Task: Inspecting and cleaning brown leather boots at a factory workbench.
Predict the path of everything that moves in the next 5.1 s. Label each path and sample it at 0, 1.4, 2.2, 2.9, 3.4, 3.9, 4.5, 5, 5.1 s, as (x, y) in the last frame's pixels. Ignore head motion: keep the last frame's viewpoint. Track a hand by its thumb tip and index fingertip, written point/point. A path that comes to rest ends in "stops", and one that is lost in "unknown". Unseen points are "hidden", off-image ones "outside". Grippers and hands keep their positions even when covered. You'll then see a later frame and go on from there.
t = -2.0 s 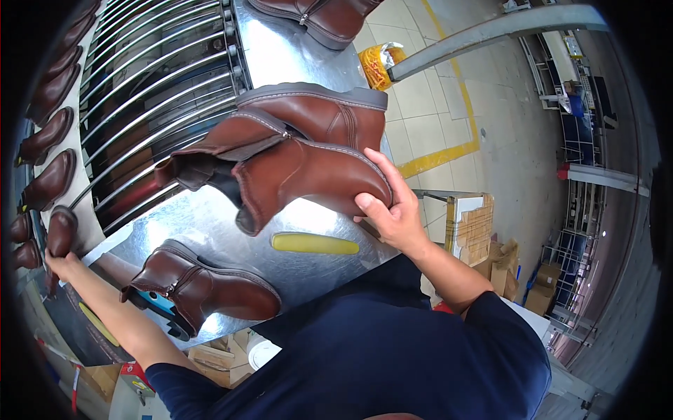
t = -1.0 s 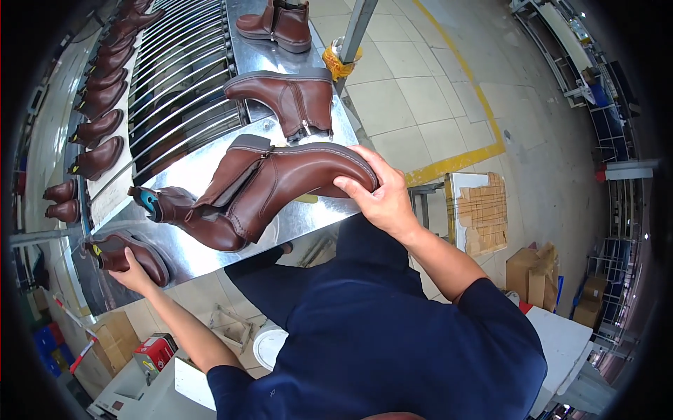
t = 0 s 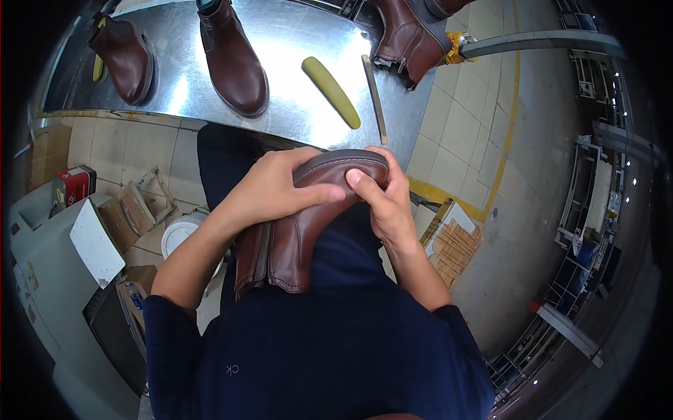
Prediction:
brown leather boot with open zipper: (297, 215) (301, 210) (269, 84) (243, 73) (241, 73) (234, 76) (252, 72) (339, 68) (371, 82)
thin flat stick tool: (374, 99) (374, 99) (374, 99) (374, 86) (378, 78) (434, 161) (430, 136) hidden hidden
left hand: (340, 195)/(331, 169) (341, 175)/(329, 163) (310, 128)/(300, 87) (281, 97)/(274, 77) (294, 106)/(270, 75) (302, 116)/(275, 81) (296, 106)/(244, 69) (315, 132)/(242, 64) (332, 148)/(270, 70)
right hand: (353, 173)/(359, 152) (352, 173)/(356, 153) (354, 136)/(366, 103) (375, 112)/(372, 106) (388, 99)/(392, 97) (411, 132)/(402, 106) (394, 121)/(390, 122) (357, 132)/(373, 100) (353, 150)/(364, 103)

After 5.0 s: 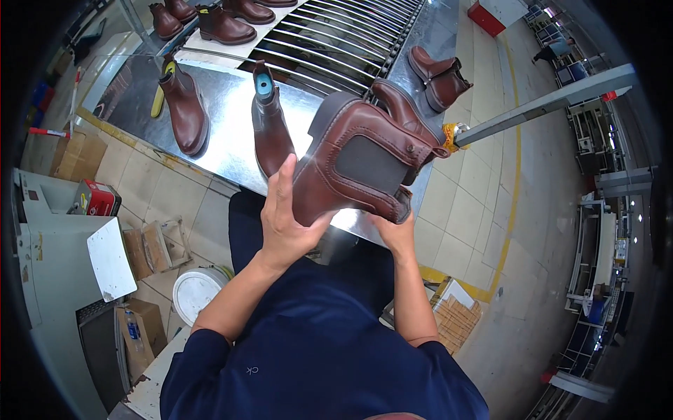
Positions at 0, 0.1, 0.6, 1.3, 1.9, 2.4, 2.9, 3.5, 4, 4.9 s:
brown leather boot with open zipper: (355, 163) (378, 175) (394, 179) (395, 184) (392, 183) (386, 173) (392, 174) (474, 315) (457, 314) (474, 325)
left hand: (335, 209)/(294, 154) (346, 223)/(310, 161) (350, 229)/(340, 180) (346, 231)/(340, 188) (353, 252)/(338, 188) (347, 247)/(339, 191) (349, 247)/(339, 192) (249, 158)/(251, 144) (227, 119)/(224, 113) (237, 126)/(238, 123)
right hand: (366, 214)/(380, 189) (362, 226)/(372, 191) (373, 210)/(376, 195) (363, 217)/(368, 206) (378, 204)/(385, 192) (362, 202)/(383, 187) (369, 202)/(383, 193) (469, 314)/(473, 317) (465, 310)/(477, 316) (444, 81)/(456, 86)

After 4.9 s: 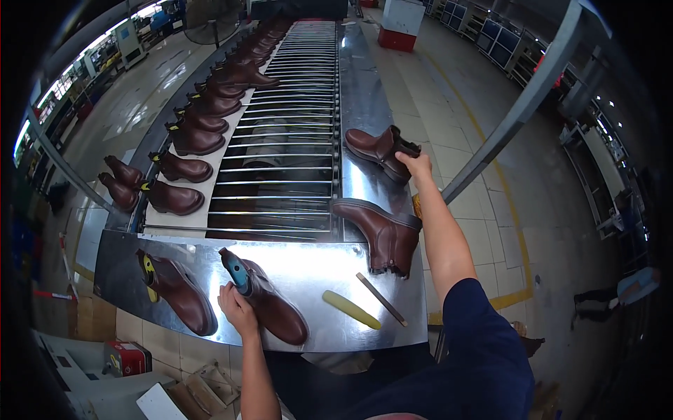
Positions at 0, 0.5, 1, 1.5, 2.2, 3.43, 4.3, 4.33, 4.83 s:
brown leather boot with side zipper: (381, 151) (357, 184) (374, 361) (356, 363) (365, 350) (316, 372) (309, 362) stops
left hand: (236, 291)/(235, 285) (231, 288)/(230, 282) (344, 386)/(332, 354) (333, 383)/(323, 352) (357, 377)/(343, 344) (330, 362)/(316, 343) (278, 359)/(278, 341) (268, 358)/(273, 341) (260, 359)/(278, 332)
right hand: (398, 155)/(411, 151) (408, 200)/(409, 184) (410, 343)/(403, 334) (403, 347)/(398, 335) (383, 346)/(371, 303) (381, 384)/(374, 341) (375, 374)/(380, 323) (374, 375)/(379, 324) (378, 361)/(380, 321)

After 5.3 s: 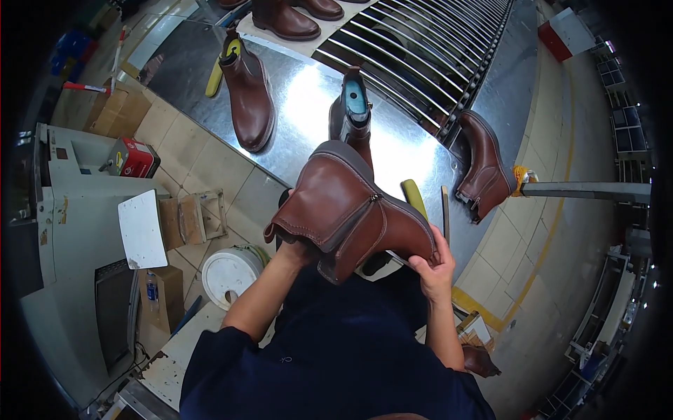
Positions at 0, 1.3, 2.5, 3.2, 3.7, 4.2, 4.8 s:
brown leather boot with side zipper: (347, 215) (419, 197) (416, 226) (393, 226) (367, 286) (396, 300) (370, 290)
brown boot with yellow last: (286, 20) (274, 22) (306, 117) (307, 131) stops
left hand: (291, 189)/(335, 183) (296, 16)/(251, 27) (319, 110)/(285, 100) (350, 228)/(379, 216) (361, 271)/(361, 233) (387, 288)/(393, 251) (370, 270)/(375, 236)
right hand: (409, 258)/(428, 223) (427, 237)/(408, 223) (427, 280)/(411, 256) (394, 286)/(390, 251) (442, 247)/(407, 227) (425, 277)/(419, 247) (418, 278)/(412, 247)

